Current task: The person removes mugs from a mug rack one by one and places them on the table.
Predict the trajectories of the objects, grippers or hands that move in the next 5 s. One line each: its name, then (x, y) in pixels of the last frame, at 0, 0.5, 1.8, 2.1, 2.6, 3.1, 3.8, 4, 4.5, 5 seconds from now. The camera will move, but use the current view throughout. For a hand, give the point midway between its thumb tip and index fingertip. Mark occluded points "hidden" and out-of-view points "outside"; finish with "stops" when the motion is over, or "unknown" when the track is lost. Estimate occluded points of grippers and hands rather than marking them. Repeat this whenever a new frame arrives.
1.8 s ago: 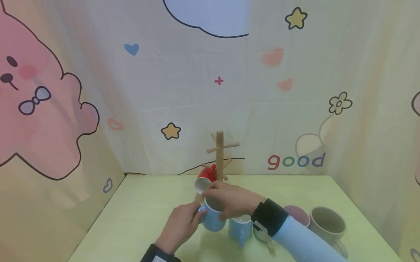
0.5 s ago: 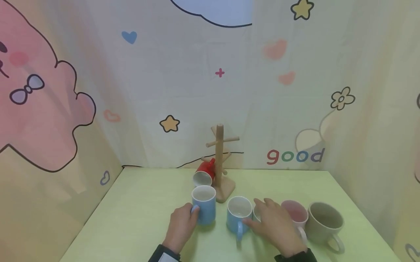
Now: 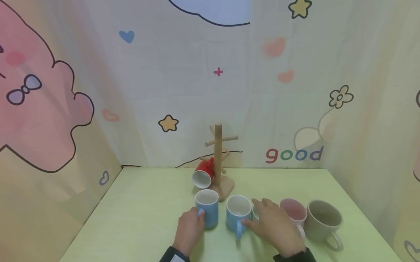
left hand: (205, 210) (214, 218) (203, 192) (201, 172) (212, 148) (212, 149) (218, 150) (220, 151) (206, 164) (206, 166)
right hand: (247, 206) (246, 208) (242, 193) (236, 181) (227, 173) (228, 172) (233, 168) (234, 167) (232, 166) (231, 162)

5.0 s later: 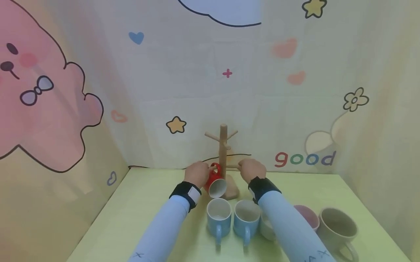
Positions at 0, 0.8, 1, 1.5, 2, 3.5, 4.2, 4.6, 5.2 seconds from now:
red mug: (216, 184) (216, 184) (216, 184) (216, 184) (226, 193) (226, 198) (232, 201) (232, 206) (236, 223)
left hand: (213, 169) (223, 177) (224, 176) (215, 174) (207, 177) (202, 182) (203, 182) (201, 180) (200, 164)
right hand: (239, 165) (242, 159) (246, 161) (238, 173) (233, 183) (231, 178) (231, 175) (229, 174) (225, 173)

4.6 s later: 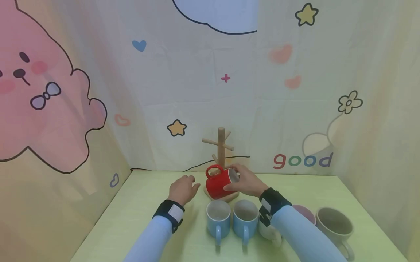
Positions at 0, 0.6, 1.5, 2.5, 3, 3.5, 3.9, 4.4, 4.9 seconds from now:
red mug: (221, 183) (218, 182) (220, 186) (223, 185) (218, 180) (204, 181) (194, 184) (190, 196) (190, 210)
left hand: (201, 181) (200, 165) (217, 179) (218, 180) (211, 179) (198, 180) (191, 186) (189, 198) (190, 210)
right hand: (228, 175) (224, 173) (224, 177) (223, 176) (223, 173) (236, 175) (250, 190) (258, 210) (258, 218)

